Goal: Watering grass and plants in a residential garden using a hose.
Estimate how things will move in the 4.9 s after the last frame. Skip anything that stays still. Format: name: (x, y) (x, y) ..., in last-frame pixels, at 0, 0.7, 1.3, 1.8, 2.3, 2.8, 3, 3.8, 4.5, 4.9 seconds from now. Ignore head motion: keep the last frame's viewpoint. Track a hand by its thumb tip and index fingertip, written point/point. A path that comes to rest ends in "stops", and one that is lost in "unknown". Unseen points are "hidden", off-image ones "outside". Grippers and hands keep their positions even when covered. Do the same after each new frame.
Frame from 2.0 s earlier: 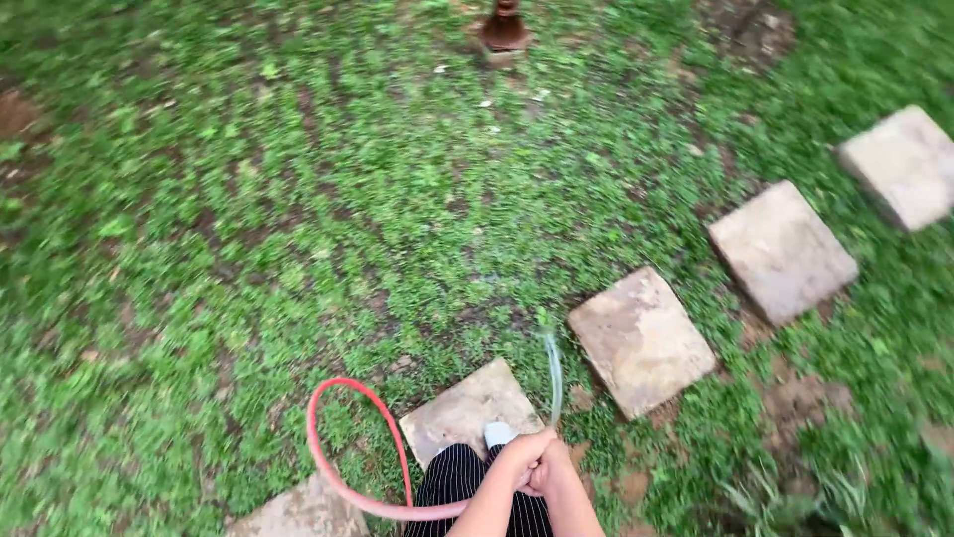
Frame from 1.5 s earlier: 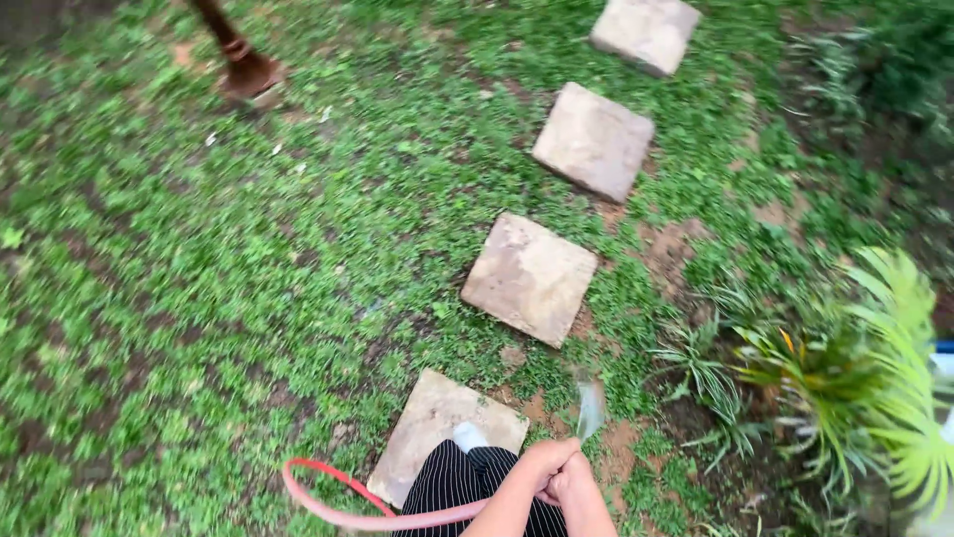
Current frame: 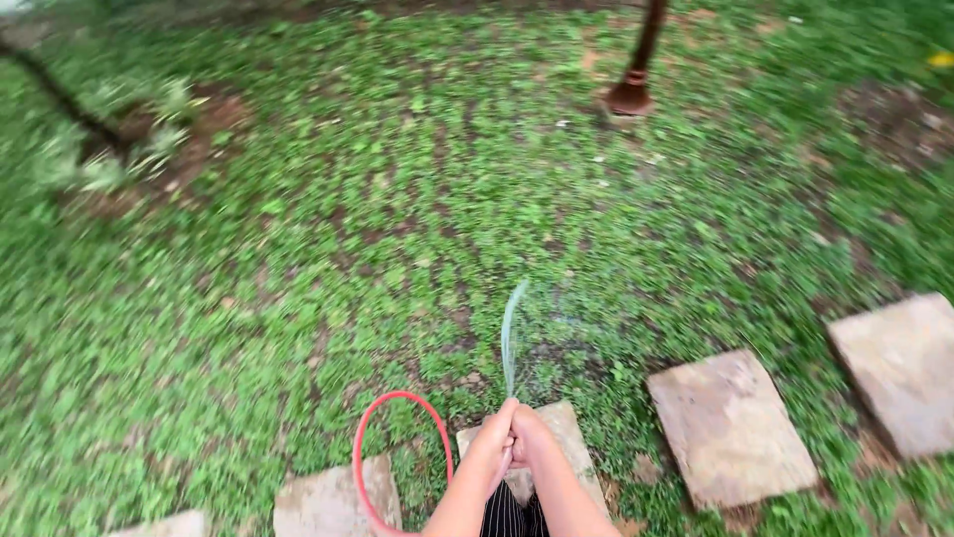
red garden hose: (359, 440) (378, 532) outside outside outside outside outside outside outside outside
left hand: (510, 399)/(517, 422) (395, 392)/(418, 401) (337, 410)/(351, 428) (316, 412)/(334, 431) (313, 410)/(326, 423) (317, 433)/(326, 435) (324, 428)/(334, 433) (294, 511)/(314, 493) (280, 498)/(301, 480) (322, 424)/(340, 422)
right hand: (503, 409)/(493, 422) (404, 397)/(408, 405) (348, 419)/(355, 431) (340, 422)/(352, 442) (326, 431)/(330, 445) (338, 444)/(338, 447) (346, 451)/(349, 453) (318, 509)/(324, 498) (297, 493)/(303, 485) (331, 421)/(339, 419)

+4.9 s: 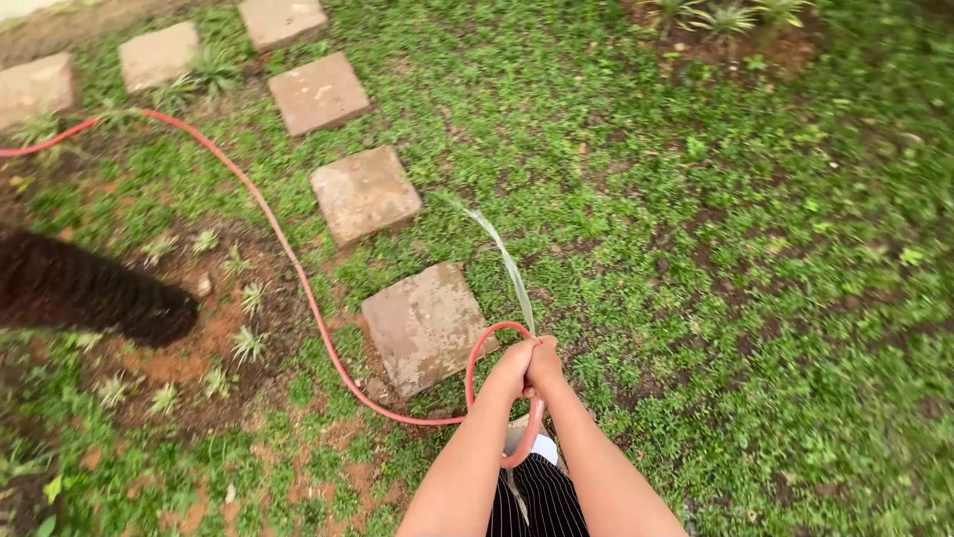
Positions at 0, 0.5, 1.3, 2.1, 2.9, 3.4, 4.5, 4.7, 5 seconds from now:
red garden hose: (425, 422) (431, 426) (425, 424) (418, 406) (456, 406) (444, 393) (541, 227) (546, 218) (565, 210)
left hand: (538, 338)/(543, 353) (599, 357)/(601, 370) (624, 344)/(629, 357) (663, 254)/(662, 275) (651, 260)/(654, 275) (623, 249)/(632, 269) (598, 138)/(589, 165) (602, 131)/(594, 151) (619, 120)/(610, 141)
right hand: (538, 338)/(538, 339) (593, 357)/(594, 357) (616, 344)/(608, 343) (657, 258)/(650, 261) (637, 265)/(640, 267) (634, 247)/(633, 253) (611, 152)/(613, 157) (616, 144)/(619, 148) (632, 126)/(635, 131)

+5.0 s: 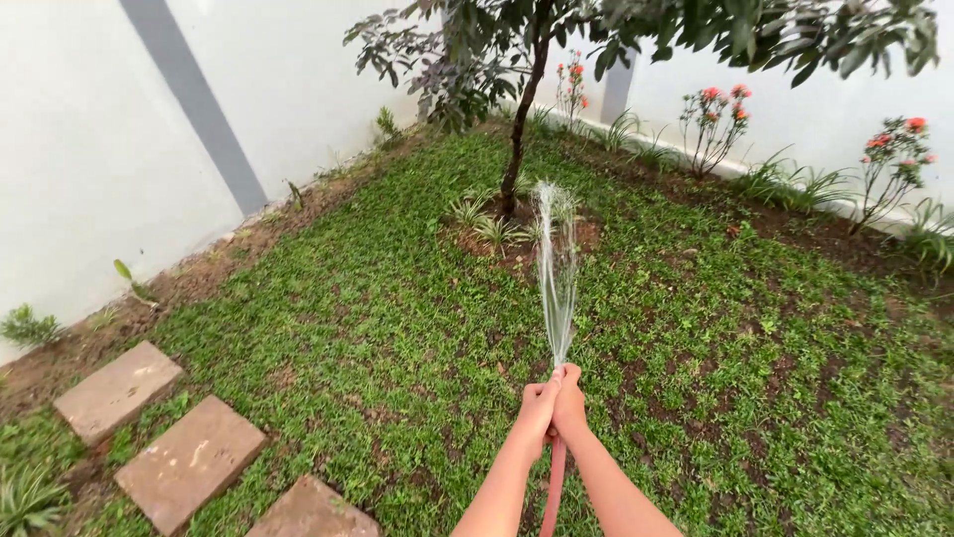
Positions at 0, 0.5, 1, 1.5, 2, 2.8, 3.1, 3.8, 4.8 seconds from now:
red garden hose: (556, 485) (561, 436) (569, 390) (577, 346) (584, 303) (538, 262) (536, 233) (549, 305) (541, 303)
left hand: (556, 375)/(553, 391) (555, 352)/(554, 377) (567, 359)/(578, 372) (572, 349)/(580, 360) (588, 317)/(590, 324) (539, 269)/(553, 277) (535, 238)/(547, 248) (544, 204)/(554, 223) (532, 187)/(541, 209)
right hand: (560, 367)/(561, 368) (553, 358)/(556, 357) (565, 363)/(565, 360) (562, 361)/(566, 352) (581, 308)/(586, 294) (541, 263)/(542, 251) (540, 231)/(535, 226) (539, 206)/(540, 198) (526, 185)/(523, 189)

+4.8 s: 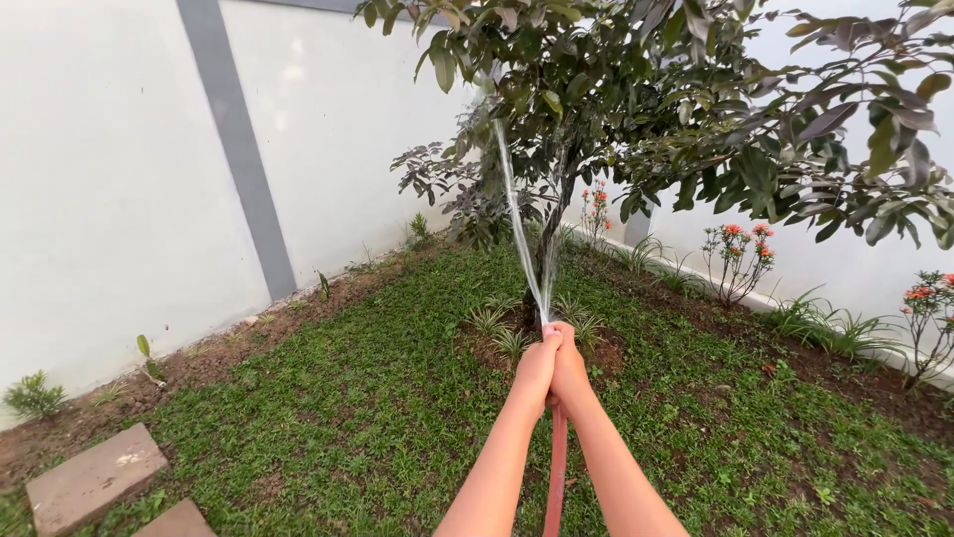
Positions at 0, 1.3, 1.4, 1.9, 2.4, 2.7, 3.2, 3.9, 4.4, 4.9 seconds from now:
red garden hose: (558, 470) (550, 499) (553, 501) (598, 494) (637, 491) (665, 504) (685, 518) outside (663, 520) (632, 514)
left hand: (555, 331)/(564, 355) (539, 375)/(549, 401) (546, 378)/(554, 405) (612, 369)/(620, 392) (667, 383)/(667, 407) (703, 397)/(704, 430) (741, 417)/(732, 454) (756, 449)/(742, 490) (696, 408)/(691, 438) (663, 389)/(660, 416)
right hand: (549, 329)/(546, 331) (537, 375)/(532, 380) (543, 379)/(538, 383) (616, 372)/(611, 369) (668, 385)/(665, 380) (708, 401)/(697, 398) (753, 423)/(733, 418) (766, 456)/(741, 451) (703, 410)/(686, 407) (673, 388)/(654, 387)

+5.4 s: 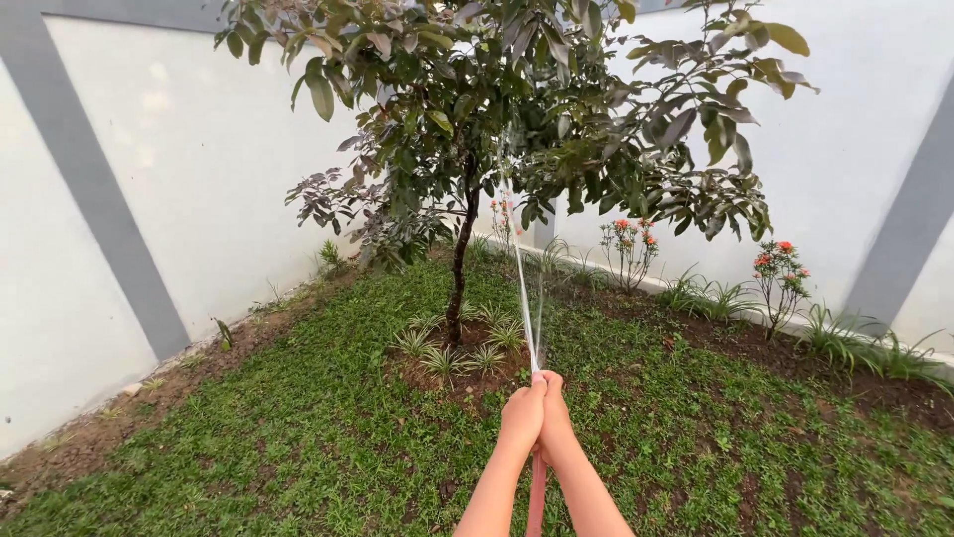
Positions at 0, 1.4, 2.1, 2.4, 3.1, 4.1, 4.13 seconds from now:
red garden hose: (537, 497) (473, 440) (440, 451) (432, 454) (511, 453) (518, 447) (518, 447)
left hand: (539, 376)/(542, 402) (479, 322)/(487, 345) (415, 331)/(431, 349) (402, 333)/(418, 347) (520, 325)/(528, 352) (538, 320)/(544, 349) (538, 321)/(543, 350)
right hand: (544, 373)/(532, 379) (486, 319)/(477, 319) (417, 326)/(409, 328) (405, 325)/(396, 329) (528, 326)/(520, 326) (542, 325)/(539, 319) (541, 325)/(539, 319)

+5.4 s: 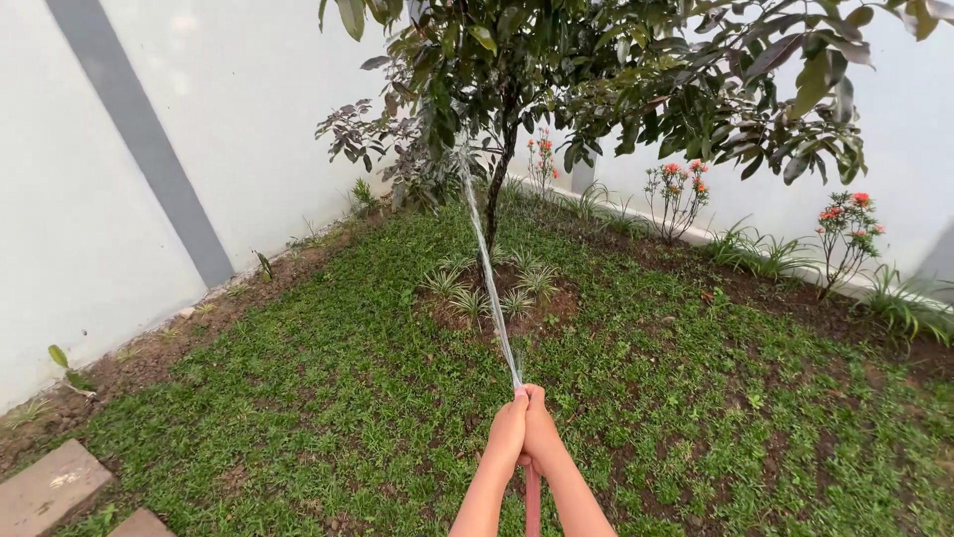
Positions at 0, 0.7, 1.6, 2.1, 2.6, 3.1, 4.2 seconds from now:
red garden hose: (532, 501) outside outside hidden hidden hidden hidden
left hand: (519, 390)/(533, 410) (542, 471)/(554, 493) (534, 502)/(545, 524) (537, 517)/outside (557, 518)/outside (548, 525)/outside outside
right hand: (520, 390)/(515, 393) (549, 471)/(541, 468) (538, 499)/(530, 500) (542, 520)/(535, 520) (564, 517)/(556, 511) (553, 526)/(547, 524) outside

